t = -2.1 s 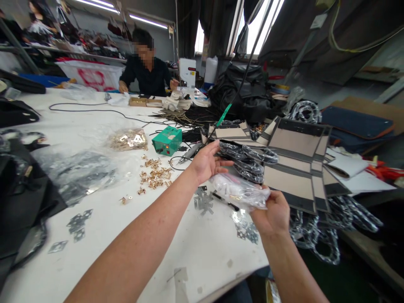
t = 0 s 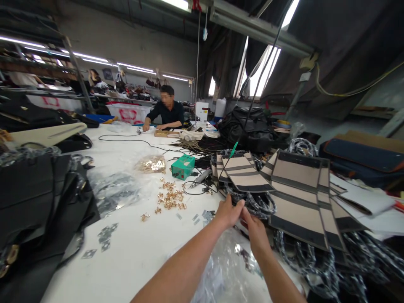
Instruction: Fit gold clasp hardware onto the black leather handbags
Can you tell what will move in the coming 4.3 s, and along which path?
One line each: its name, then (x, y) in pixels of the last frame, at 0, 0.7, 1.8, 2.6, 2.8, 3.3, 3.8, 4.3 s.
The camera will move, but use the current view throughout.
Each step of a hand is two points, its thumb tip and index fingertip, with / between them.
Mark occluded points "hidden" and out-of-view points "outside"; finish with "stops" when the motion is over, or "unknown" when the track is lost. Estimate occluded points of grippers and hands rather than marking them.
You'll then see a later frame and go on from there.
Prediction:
clear plastic bag with pink label: (222, 274) (222, 274) (198, 289) outside outside (144, 300) (139, 298) (145, 288)
left hand: (243, 201)/(231, 195) (235, 199)/(230, 202) (183, 276)/(177, 249) outside/(139, 290) outside outside/(127, 301) outside/(108, 293) outside
right hand: (244, 210)/(238, 211) (239, 210)/(237, 214) (226, 244)/(225, 241) (197, 287)/(194, 258) (191, 255)/(190, 241) (186, 243)/(180, 249) (169, 281)/(170, 268) (184, 263)/(191, 249)

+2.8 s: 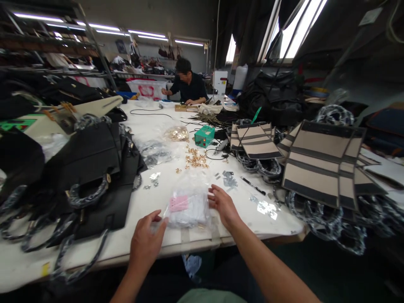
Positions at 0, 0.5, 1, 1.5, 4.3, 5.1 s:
clear plastic bag with pink label: (188, 209) (188, 205) (184, 206) (190, 198) hidden (172, 204)
left hand: (166, 219)/(160, 212) (176, 223)/(176, 208) (162, 214)/(164, 203) (166, 226)/(166, 219) unknown
right hand: (215, 190)/(213, 185) (211, 183)/(206, 188) (200, 205)/(200, 199) (211, 193)/(215, 187) (214, 190)/(213, 185) (220, 162)/(218, 163)

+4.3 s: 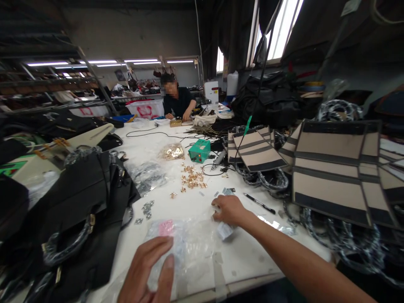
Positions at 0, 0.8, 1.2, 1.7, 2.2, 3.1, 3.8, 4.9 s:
right hand: (215, 216)/(214, 210) (220, 178)/(219, 179) (208, 177)/(207, 177) (217, 182)/(216, 179) (201, 187)/(202, 186) (214, 181)/(210, 182) (198, 179)/(197, 175) (224, 188)/(224, 185)

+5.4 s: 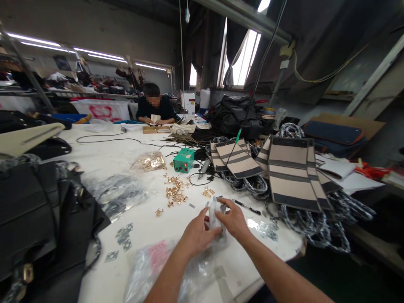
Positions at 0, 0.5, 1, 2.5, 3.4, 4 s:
white tissue packet of hardware: (216, 219) (189, 199) (184, 200) (186, 205) (192, 200) (183, 196)
left hand: (220, 229)/(213, 209) (189, 201)/(187, 192) (190, 202)/(186, 193) (188, 201)/(185, 197) (182, 202)/(178, 191) (185, 198)/(181, 190)
right hand: (219, 213)/(217, 200) (196, 190)/(198, 180) (193, 195)/(193, 196) (200, 194)/(199, 192) (214, 182)/(212, 184) (196, 204)/(195, 197)

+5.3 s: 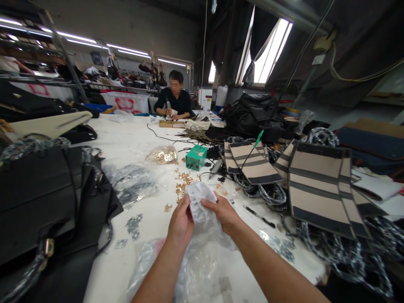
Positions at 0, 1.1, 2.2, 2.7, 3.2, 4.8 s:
white tissue packet of hardware: (202, 206) (216, 201) hidden (225, 188) (227, 184) (239, 165)
left hand: (191, 195)/(194, 190) (204, 198)/(202, 193) unknown
right hand: (201, 203)/(200, 199) (219, 186)/(218, 182) unknown

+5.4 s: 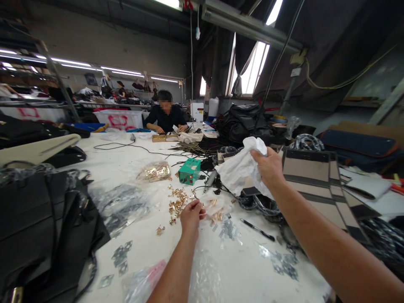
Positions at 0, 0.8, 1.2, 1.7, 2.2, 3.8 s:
white tissue packet of hardware: (241, 170) (217, 183) (214, 188) (217, 191) (221, 188) (193, 217)
left hand: (203, 203)/(199, 201) (198, 197)/(195, 192) (200, 196)/(205, 195) (205, 199)/(205, 193) (210, 202)/(210, 198) (180, 196)/(182, 204)
right hand: (253, 151)/(255, 151) (225, 168)/(227, 166) (223, 165)/(224, 161) (229, 166)/(230, 163) (235, 161)/(236, 157) (222, 206)/(221, 199)

